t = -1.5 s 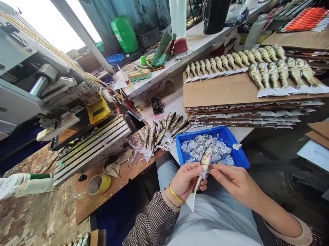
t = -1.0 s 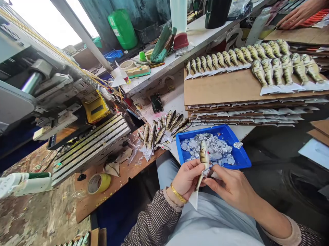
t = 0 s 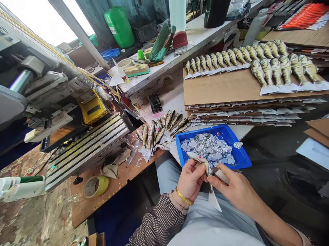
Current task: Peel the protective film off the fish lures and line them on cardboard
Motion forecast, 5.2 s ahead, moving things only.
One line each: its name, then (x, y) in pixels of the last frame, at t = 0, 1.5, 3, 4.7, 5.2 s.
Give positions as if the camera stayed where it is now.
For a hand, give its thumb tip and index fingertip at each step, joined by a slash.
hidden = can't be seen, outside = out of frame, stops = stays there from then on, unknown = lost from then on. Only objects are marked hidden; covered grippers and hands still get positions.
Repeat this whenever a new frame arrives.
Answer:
striped fish lure: (207, 169) (209, 166) (211, 161) (251, 75) (251, 75)
piece of silver film: (212, 170) (216, 173) (220, 171) hidden hidden
left hand: (207, 166)/(205, 161) (209, 166)/(207, 164) (207, 158)/(203, 157) (188, 93)/(184, 94) (156, 142)/(152, 140)
right hand: (207, 177)/(217, 181) (208, 179)/(224, 183) (225, 172)/(224, 177) unknown

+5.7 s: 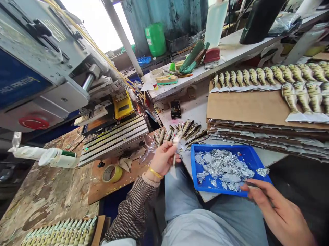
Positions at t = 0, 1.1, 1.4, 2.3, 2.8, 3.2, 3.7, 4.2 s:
striped fish lure: (175, 147) (223, 188) (223, 187) (227, 184) (228, 184) (228, 177) (232, 164) (279, 109)
small flat metal blade: (253, 186) hidden hidden hidden hidden (254, 192) (287, 184) hidden
piece of silver film: hidden (226, 190) (227, 190) (231, 190) (231, 191) (238, 184) (262, 179) hidden
left hand: (179, 147)/(175, 148) (228, 183)/(224, 187) (231, 182)/(225, 186) (231, 184)/(227, 176) (230, 184)/(226, 179) (232, 178)/(226, 172) (235, 158)/(223, 161) (286, 105)/(272, 109)
right hand: (247, 190)/(242, 185) (232, 191)/(235, 204) (225, 198)/(236, 204) (223, 192)/(239, 204) (223, 194)/(237, 206) (236, 191)/(239, 188) (268, 177)/(266, 180) (271, 165)/(263, 164)

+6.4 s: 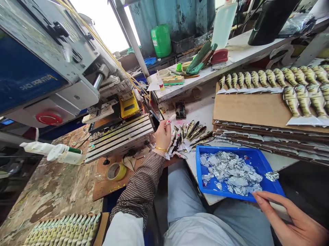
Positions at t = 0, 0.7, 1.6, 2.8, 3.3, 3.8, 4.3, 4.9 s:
striped fish lure: (168, 127) (242, 197) (232, 190) (233, 191) (233, 191) (232, 188) stops
piece of silver film: hidden (241, 199) (234, 195) (238, 197) (239, 197) (237, 196) (238, 195) (238, 190)
left hand: (169, 126)/(169, 122) (243, 204)/(246, 196) (238, 188)/(239, 192) (243, 190)/(241, 194) (243, 190)/(239, 194) (244, 188)/(236, 192) (245, 188)/(236, 192) (236, 185)/(231, 178)

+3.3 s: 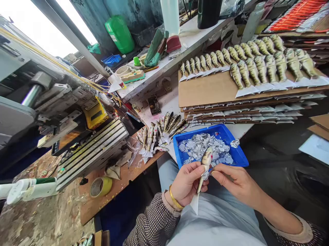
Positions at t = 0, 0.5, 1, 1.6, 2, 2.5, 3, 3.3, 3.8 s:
striped fish lure: (203, 171) (202, 168) (204, 167) (204, 166) (203, 168) (202, 169) (202, 166) (203, 159) (206, 143)
small flat metal blade: hidden hidden hidden hidden hidden hidden hidden (217, 164) (256, 149)
piece of silver film: (206, 175) (207, 174) (207, 173) (207, 169) (206, 169) (205, 173) (207, 174) (210, 164) (236, 141)
left hand: (207, 168)/(207, 172) (207, 166)/(206, 170) (208, 165)/(205, 170) (202, 165)/(201, 159) (200, 167)/(196, 166) (200, 169)/(195, 168) (199, 165)/(197, 165) (202, 157)/(200, 156) (205, 135)/(201, 136)
right hand: (213, 174)/(216, 183) (207, 179)/(214, 182) (208, 178)/(216, 186) (202, 175)/(211, 180) (198, 176)/(213, 182) (196, 177)/(214, 184) (199, 179)/(216, 185) (208, 165)/(209, 163) (239, 148)/(240, 150)

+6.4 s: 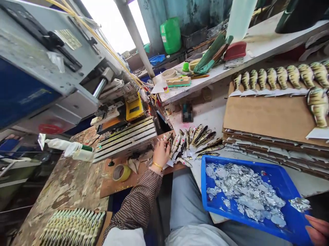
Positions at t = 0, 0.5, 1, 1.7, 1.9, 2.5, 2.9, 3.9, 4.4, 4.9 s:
striped fish lure: hidden (167, 140) (183, 157) (241, 221) (239, 219) (237, 220) (238, 222) (237, 218) (236, 215) (237, 208)
left hand: (168, 146)/(168, 143) (172, 145)/(169, 144) (187, 159)/(185, 157) (246, 216)/(254, 217) (248, 220)/(257, 220) (246, 222)/(255, 224) (248, 226)/(256, 226) (248, 224)/(254, 224) (248, 222)/(250, 222) (248, 216)/(244, 212)

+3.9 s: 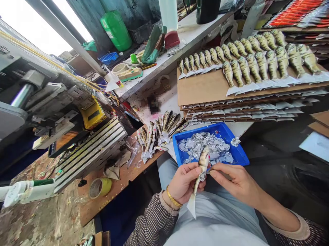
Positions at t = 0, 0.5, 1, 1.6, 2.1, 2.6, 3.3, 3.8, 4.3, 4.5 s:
striped fish lure: (200, 172) (199, 170) (199, 164) (202, 167) (199, 170) (197, 171) (197, 164) (199, 161) (199, 156) (192, 147)
small flat metal blade: hidden hidden hidden hidden hidden hidden (213, 171) (214, 179) (218, 176) (251, 156)
piece of silver film: (203, 176) (202, 175) (203, 172) (205, 170) (203, 171) (202, 175) (204, 171) (204, 168) (207, 164) (229, 153)
left hand: (203, 170)/(210, 169) (203, 168)/(207, 169) (203, 165)/(203, 165) (199, 169)/(198, 162) (197, 171)/(197, 165) (196, 171)/(196, 166) (197, 163)/(196, 161) (199, 161)/(197, 158) (197, 152)/(195, 152) (191, 140)/(190, 140)
right hand: (212, 173)/(214, 181) (208, 176)/(213, 186) (202, 179)/(211, 186) (198, 177)/(208, 180) (196, 177)/(208, 181) (193, 179)/(212, 185) (202, 174)/(210, 174) (212, 174)/(204, 174) (216, 169)/(211, 172) (232, 152)/(233, 153)

